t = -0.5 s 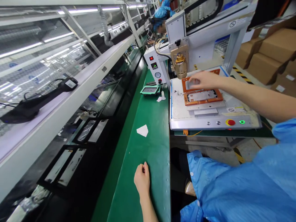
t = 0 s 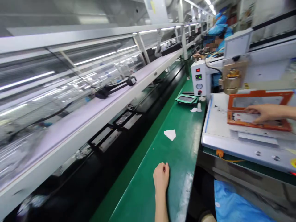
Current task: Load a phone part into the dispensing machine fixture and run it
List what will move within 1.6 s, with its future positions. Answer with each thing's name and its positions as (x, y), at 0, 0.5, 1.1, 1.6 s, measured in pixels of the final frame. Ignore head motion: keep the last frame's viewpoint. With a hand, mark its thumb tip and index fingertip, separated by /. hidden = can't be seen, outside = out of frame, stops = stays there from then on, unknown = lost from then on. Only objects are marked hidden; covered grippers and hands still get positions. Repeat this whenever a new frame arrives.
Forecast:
flat silver-gray phone part: (223, 131) (197, 146) (142, 141) (142, 141)
left hand: (165, 164)/(164, 172) (164, 167)/(165, 175) (161, 168)/(163, 176) (170, 164)/(171, 174)

